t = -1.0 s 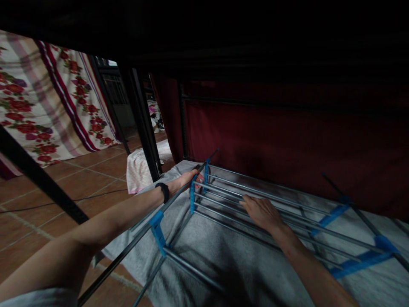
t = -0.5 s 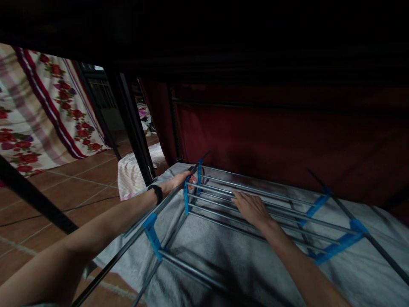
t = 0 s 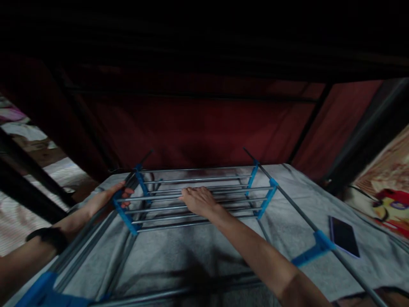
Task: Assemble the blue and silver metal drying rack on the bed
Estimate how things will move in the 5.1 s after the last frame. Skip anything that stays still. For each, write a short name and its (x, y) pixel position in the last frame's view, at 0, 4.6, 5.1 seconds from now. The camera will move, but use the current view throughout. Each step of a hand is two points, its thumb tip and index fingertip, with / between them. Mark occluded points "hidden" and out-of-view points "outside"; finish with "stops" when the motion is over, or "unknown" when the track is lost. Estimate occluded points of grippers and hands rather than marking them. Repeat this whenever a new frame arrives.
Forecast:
blue and silver metal drying rack: (198, 222) hidden (209, 218)

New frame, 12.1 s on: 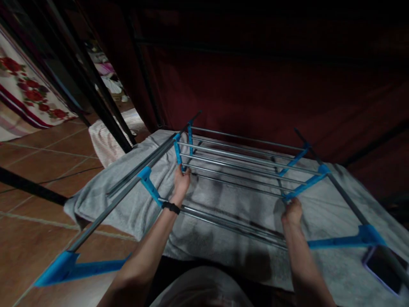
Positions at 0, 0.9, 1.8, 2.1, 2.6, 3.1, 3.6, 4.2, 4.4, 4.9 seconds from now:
left hand: (187, 170)/(186, 165) (226, 222)/(233, 218) (239, 237)/(246, 233) (240, 240)/(250, 236) (256, 223)/(266, 223) (259, 223)/(266, 222) (263, 223)/(269, 220) (302, 242)/(306, 233) (310, 242)/(315, 239) (308, 239)/(304, 240)
right hand: (293, 196)/(290, 198) (296, 257)/(296, 252) (280, 252)/(284, 241) (278, 246)/(283, 235) (283, 242)/(278, 231) unknown

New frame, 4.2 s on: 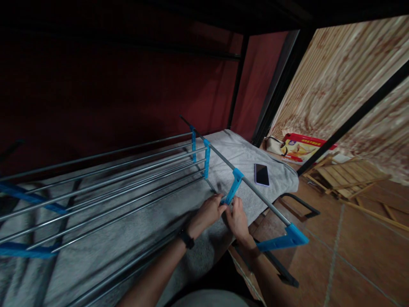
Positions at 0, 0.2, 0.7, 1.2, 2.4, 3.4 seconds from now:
left hand: (224, 208)/(224, 197) (228, 203)/(230, 197) (228, 200)/(227, 202) unknown

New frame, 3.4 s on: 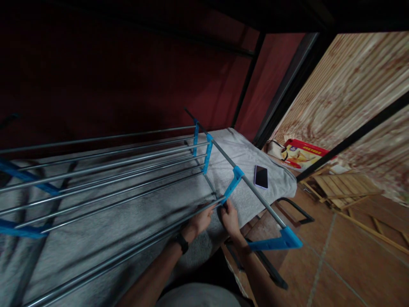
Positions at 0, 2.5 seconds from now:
blue and silver metal drying rack: (150, 194) (140, 200)
left hand: (213, 212)/(220, 203) (215, 217)/(216, 210)

